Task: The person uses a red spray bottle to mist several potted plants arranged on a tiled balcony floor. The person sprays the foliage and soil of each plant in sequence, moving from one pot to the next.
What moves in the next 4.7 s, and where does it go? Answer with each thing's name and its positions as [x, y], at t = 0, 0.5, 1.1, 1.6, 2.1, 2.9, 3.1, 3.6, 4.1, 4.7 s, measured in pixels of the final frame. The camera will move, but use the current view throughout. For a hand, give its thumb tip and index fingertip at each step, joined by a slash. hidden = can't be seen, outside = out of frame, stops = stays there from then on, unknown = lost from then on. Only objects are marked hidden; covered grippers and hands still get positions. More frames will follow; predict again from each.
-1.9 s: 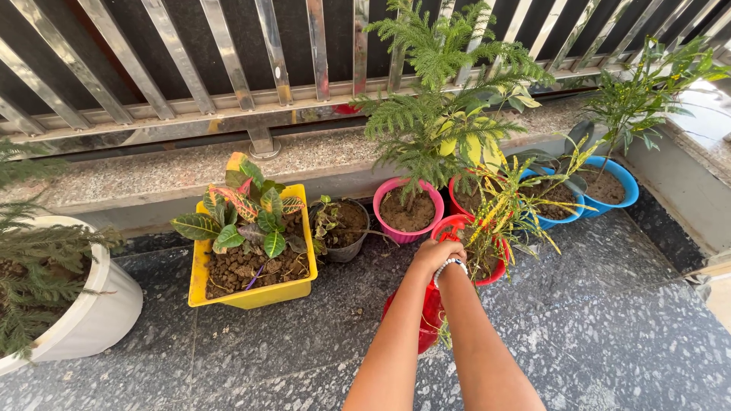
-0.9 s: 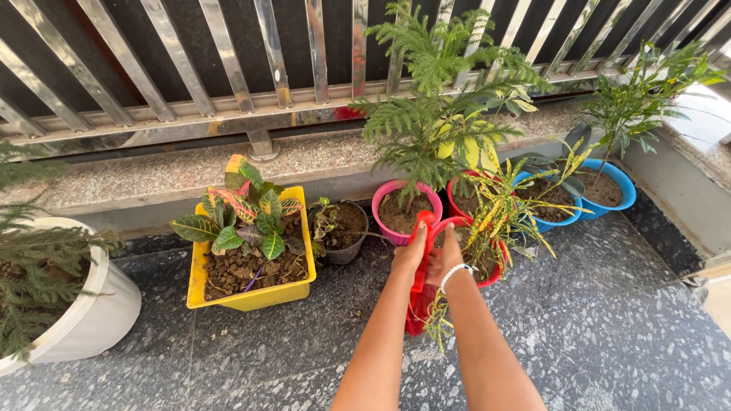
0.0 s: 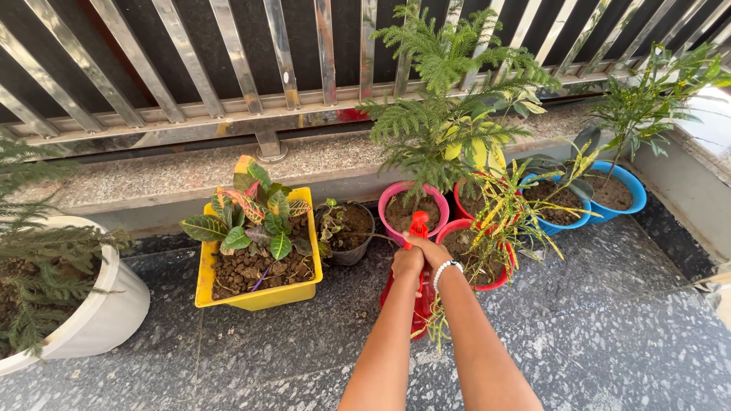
red spray bottle: [420, 291] [421, 294] [422, 293] [422, 295] [420, 295] [417, 295] [418, 298] [416, 293] [422, 280] [418, 270]
left hand: [419, 242]/[413, 252] [419, 239]/[410, 253] [424, 236]/[410, 253] [424, 239]/[410, 253] [423, 236]/[408, 254] [420, 237]/[406, 255] [420, 240]/[409, 254] [414, 229]/[400, 252] [415, 223]/[401, 250] [420, 215]/[411, 253]
right hand: [409, 232]/[411, 245] [413, 233]/[423, 245] [416, 230]/[427, 246] [420, 232]/[430, 249] [419, 232]/[429, 249] [418, 232]/[428, 247] [416, 233]/[422, 247] [417, 223]/[416, 239] [429, 230]/[421, 239] [428, 212]/[415, 227]

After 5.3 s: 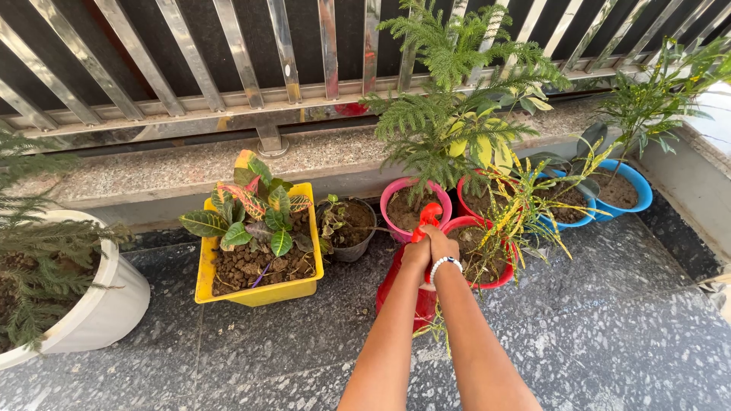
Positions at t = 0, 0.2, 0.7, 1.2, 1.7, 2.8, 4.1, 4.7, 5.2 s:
red spray bottle: [421, 291] [421, 291] [423, 289] [422, 289] [422, 288] [461, 306] [459, 297] [467, 311] [532, 363]
left hand: [431, 230]/[425, 248] [429, 225]/[422, 249] [429, 225]/[424, 249] [429, 227]/[423, 249] [433, 226]/[419, 247] [468, 231]/[456, 259] [480, 250]/[470, 274] [482, 254]/[473, 282] [532, 268]/[531, 288]
right hand: [425, 226]/[433, 243] [424, 223]/[431, 242] [424, 223]/[434, 241] [424, 224]/[435, 241] [428, 221]/[431, 236] [462, 224]/[463, 241] [474, 248]/[467, 255] [474, 255]/[478, 263] [511, 275]/[514, 287]

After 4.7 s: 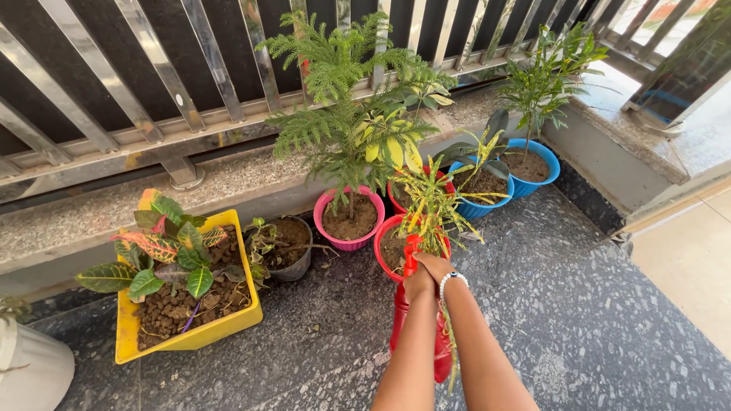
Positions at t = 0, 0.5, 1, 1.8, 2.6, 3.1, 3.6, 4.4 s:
red spray bottle: [418, 311] [486, 349] [466, 283] [479, 278] [479, 280] [476, 282] [475, 292] [418, 308]
left hand: [422, 253]/[420, 281] [471, 257]/[474, 276] [487, 250]/[484, 255] [468, 237]/[469, 244] [471, 235]/[475, 242] [469, 239]/[474, 244] [467, 241]/[462, 251] [425, 250]/[412, 266]
right hand: [416, 254]/[423, 261] [453, 267]/[459, 277] [491, 237]/[490, 257] [473, 222]/[470, 245] [474, 225]/[474, 245] [476, 223]/[474, 246] [478, 227]/[475, 255] [435, 233]/[423, 246]

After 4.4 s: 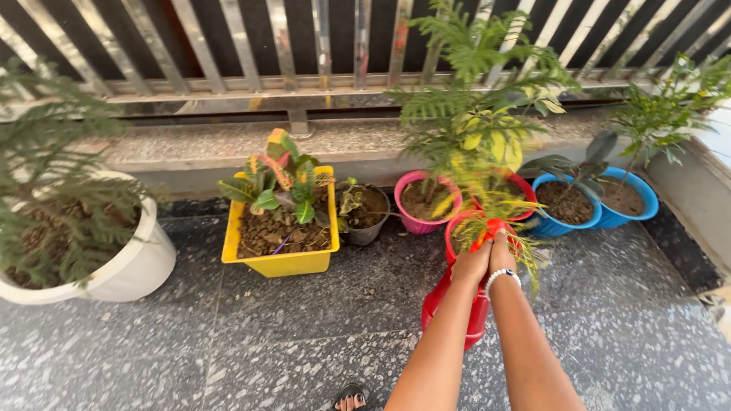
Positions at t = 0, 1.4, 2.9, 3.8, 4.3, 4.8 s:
red spray bottle: [468, 295] [413, 288] [426, 287] [388, 269] [306, 316] [310, 303]
left hand: [492, 240]/[472, 255] [457, 243]/[449, 263] [415, 238]/[421, 253] [247, 252]/[248, 253] [228, 244]/[203, 241] [220, 261]/[218, 257]
right hand: [503, 229]/[484, 241] [472, 239]/[460, 246] [443, 230]/[435, 237] [403, 230]/[396, 245] [330, 263]/[321, 283] [324, 266]/[320, 287]

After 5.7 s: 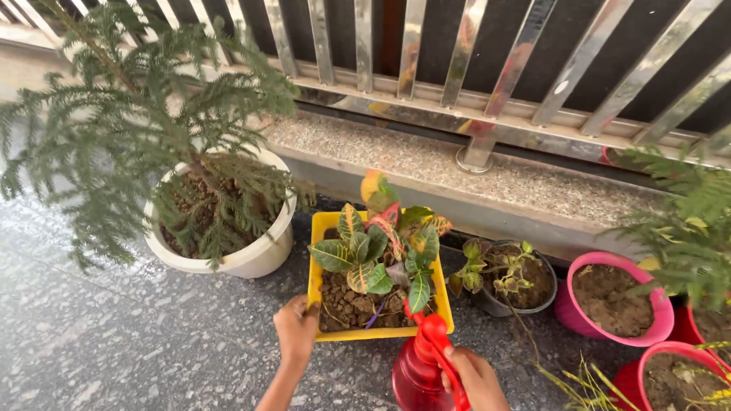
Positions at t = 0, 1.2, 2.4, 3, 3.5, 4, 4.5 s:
red spray bottle: [423, 365] [358, 379] [385, 339] [400, 330] [418, 345] [410, 340] [424, 331]
yellow square planter with broad-leaf croton: [377, 280] [336, 285] [345, 239] stops
small grey pot with wilted plant: [514, 280] [514, 280] [514, 280] [514, 280] [514, 280] [516, 286] [459, 280]
left hand: [314, 302]/[313, 295] [299, 306]/[276, 286] [338, 278]/[331, 249] [389, 317]/[392, 322] [406, 326]/[419, 335] [397, 323]/[409, 336] [398, 316]/[412, 334]
right hand: [452, 347]/[445, 368] [388, 354]/[379, 370] [400, 320]/[397, 343] [410, 327]/[398, 325] [538, 339]/[538, 333] [544, 313]/[554, 300] [479, 304]/[489, 284]

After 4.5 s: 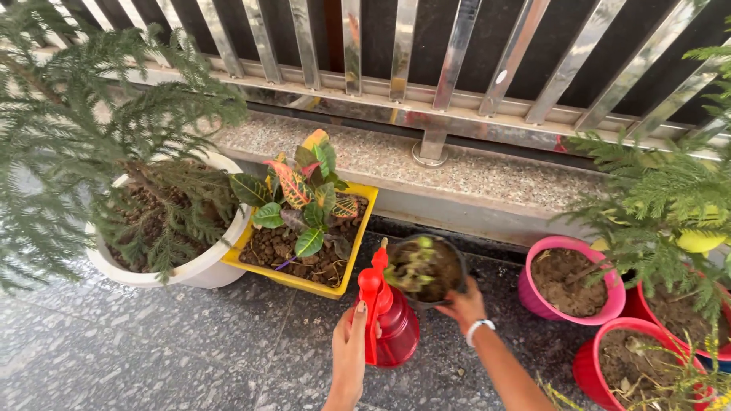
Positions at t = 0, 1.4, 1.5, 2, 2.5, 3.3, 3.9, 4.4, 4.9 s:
red spray bottle: [385, 317] [379, 353] [382, 351] [387, 351] [388, 330] [430, 329] [444, 339] [457, 348] [459, 345]
small grey pot with wilted plant: [427, 271] [395, 259] stops
red pot with narrow yellow-leaf plant: [642, 368] [644, 376] [645, 373] [516, 354] [472, 252] stops
left hand: [358, 304]/[374, 321] [371, 333]/[378, 352] [372, 333]/[379, 351] [374, 336]/[382, 356] [388, 323]/[394, 339] [470, 278]/[457, 286] [470, 285]/[456, 293] [473, 287]/[461, 300] [477, 287]/[464, 298]
right hand: [449, 293]/[458, 273] outside/[668, 396] outside/[668, 398] [539, 385]/[542, 378] [492, 282]/[500, 273] [481, 275]/[455, 288] [473, 283]/[463, 291] [480, 283]/[467, 289] [481, 282]/[466, 289]

